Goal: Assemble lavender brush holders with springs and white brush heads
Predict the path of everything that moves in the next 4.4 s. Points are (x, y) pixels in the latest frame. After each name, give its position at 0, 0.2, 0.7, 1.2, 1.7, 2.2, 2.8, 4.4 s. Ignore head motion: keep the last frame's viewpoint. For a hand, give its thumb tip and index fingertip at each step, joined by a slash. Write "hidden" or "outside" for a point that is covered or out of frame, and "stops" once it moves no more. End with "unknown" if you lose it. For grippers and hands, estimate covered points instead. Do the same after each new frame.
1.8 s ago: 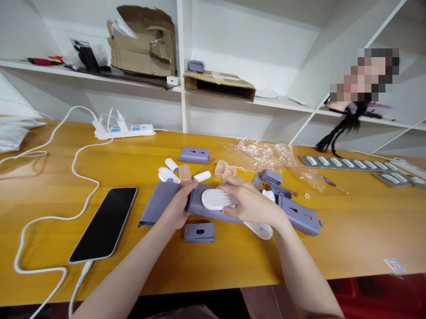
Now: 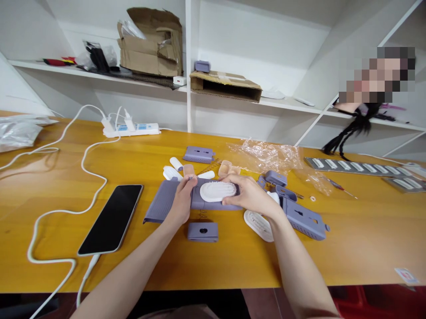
lavender brush holder body: (210, 198) (209, 195) (213, 191) (210, 193) (210, 189) (211, 186) (201, 177) (215, 181)
white oval brush head: (218, 191) (217, 186) (216, 179) (216, 181) (217, 180) (213, 175) (200, 165) (220, 179)
translucent end cap: hidden hidden hidden hidden hidden (234, 197) (230, 191) (251, 178)
left hand: (197, 179)/(198, 181) (196, 176)/(198, 177) (201, 183)/(196, 174) (202, 182)/(197, 173) (195, 173)/(195, 169) (195, 175)/(193, 169) (185, 169)/(183, 165) (204, 181)/(191, 162)
right hand: (224, 201)/(221, 187) (224, 196)/(223, 183) (226, 198)/(227, 162) (224, 200)/(226, 165) (222, 200)/(225, 169) (248, 200)/(248, 168) (235, 197)/(228, 186) unknown

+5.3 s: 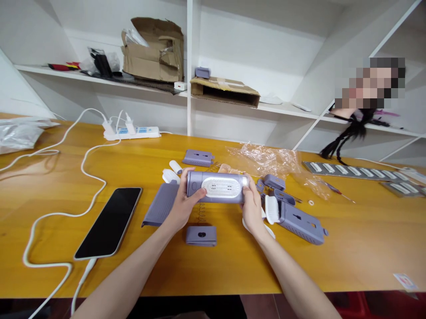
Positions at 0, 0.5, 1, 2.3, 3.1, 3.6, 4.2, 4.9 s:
lavender brush holder body: (214, 188) (213, 183) (221, 184) (189, 169) (162, 165) (148, 163) stops
white oval brush head: (222, 187) (228, 186) (226, 198) (192, 157) (164, 156) (150, 155) stops
translucent end cap: (246, 188) (245, 181) (252, 180) (213, 158) hidden hidden hidden hidden
lavender slotted base with spring: (201, 235) (201, 235) (201, 235) (201, 235) (201, 235) (201, 235) (201, 235) (217, 222)
left hand: (204, 188)/(194, 169) (208, 191)/(197, 165) (204, 202)/(206, 178) (180, 172)/(170, 166) unknown

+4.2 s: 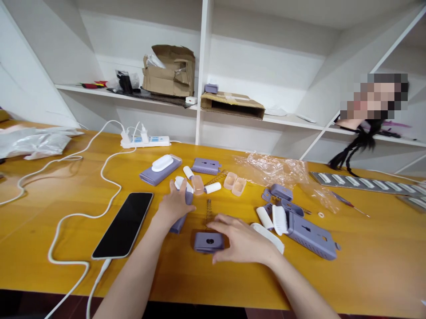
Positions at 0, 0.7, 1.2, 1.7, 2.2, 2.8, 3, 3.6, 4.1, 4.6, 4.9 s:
small lavender oval cup: (266, 195) (266, 195) (269, 194) (260, 191) (252, 195) (234, 207) (233, 212) (233, 209) (234, 209) (234, 209) (230, 209)
small lavender spring plate: hidden hidden hidden hidden hidden (254, 190) (254, 190) (254, 190) (251, 190) (250, 191) (239, 203)
lavender slotted base with spring: (208, 241) (224, 229) hidden hidden hidden (213, 227) stops
left hand: (194, 206)/(185, 180) (230, 229)/(228, 205) (218, 229)/(229, 230) (228, 237)/(235, 228) (229, 232)/(234, 223) (227, 216)/(225, 210) (227, 217)/(226, 211) (225, 215)/(224, 210) (228, 214)/(230, 208) (228, 212)/(230, 208) (230, 211)/(231, 197)
right hand: (216, 260)/(208, 229) (275, 198)/(271, 196) (272, 194)/(286, 187) (263, 200)/(262, 185) (265, 200)/(251, 187) (244, 211)/(236, 203) (239, 221)/(236, 210) (255, 205)/(248, 204) (256, 188)/(252, 183) (256, 194)/(254, 190) (240, 210)/(238, 208)

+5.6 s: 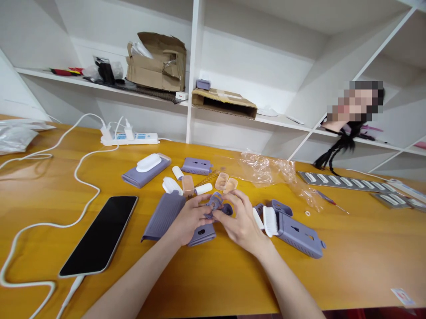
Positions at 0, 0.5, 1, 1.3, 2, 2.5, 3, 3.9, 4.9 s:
small lavender oval cup: (224, 210) (223, 210) (220, 214) (224, 210) (224, 208) (223, 210) (220, 210) (217, 213) (216, 214)
metal coil spring: hidden hidden (233, 177) (232, 182) (231, 209) (229, 197) (227, 192) (239, 212) (234, 193)
left hand: (216, 207)/(215, 200) (212, 204)/(213, 199) (211, 203)/(215, 199) (212, 206)/(216, 197) (215, 206)/(218, 203) (211, 206)/(214, 202) (214, 207)/(217, 203) (214, 207)/(219, 200) (216, 211)/(223, 211)
right hand: (223, 214)/(214, 213) (217, 209)/(217, 199) (221, 204)/(223, 196) (216, 207)/(219, 200) (212, 209)/(215, 201) (213, 209)/(212, 203) (215, 207)/(210, 200) (218, 206)/(214, 205) (219, 202)/(215, 201)

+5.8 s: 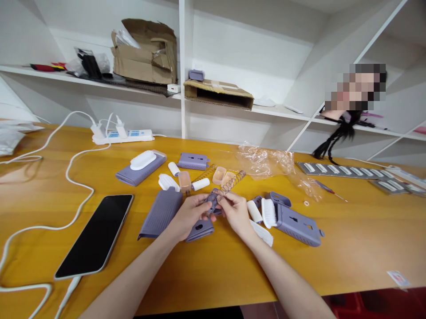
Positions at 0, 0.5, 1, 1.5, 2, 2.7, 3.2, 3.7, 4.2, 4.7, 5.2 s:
metal coil spring: (233, 182) (235, 180) (235, 182) (240, 196) (241, 206) (242, 199) (243, 203) (242, 209) (237, 205) (238, 201) (238, 207)
left hand: (217, 203)/(221, 201) (216, 206)/(223, 202) (215, 204)/(216, 207) (211, 201)/(213, 204) (210, 203)/(208, 208) (211, 205)/(208, 211) (213, 205)/(212, 212) (209, 204)/(210, 209) (211, 202)/(212, 206) (211, 206)/(215, 209) (211, 204)/(210, 211)
right hand: (218, 196)/(212, 193) (220, 196)/(213, 198) (219, 196)/(214, 200) (219, 197)/(213, 191) (211, 209)/(209, 198) (217, 208)/(214, 199) (219, 208)/(214, 201) (215, 209)/(211, 198) (214, 206)/(211, 196) (216, 207)/(211, 197) (211, 210)/(209, 197)

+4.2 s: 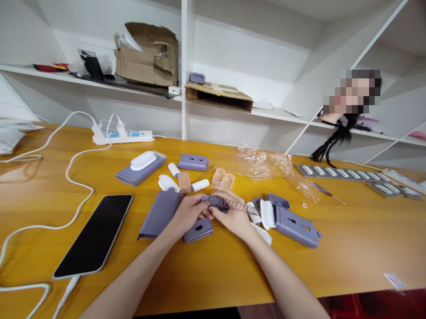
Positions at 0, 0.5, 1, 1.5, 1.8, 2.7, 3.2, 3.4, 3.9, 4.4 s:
small lavender oval cup: (222, 206) (221, 205) (217, 206) (213, 204) (209, 208) (211, 208) (217, 206) stops
metal coil spring: (236, 206) (237, 202) (236, 208) (205, 212) (224, 207) (224, 197) (230, 196) (235, 203) (230, 202) (235, 208)

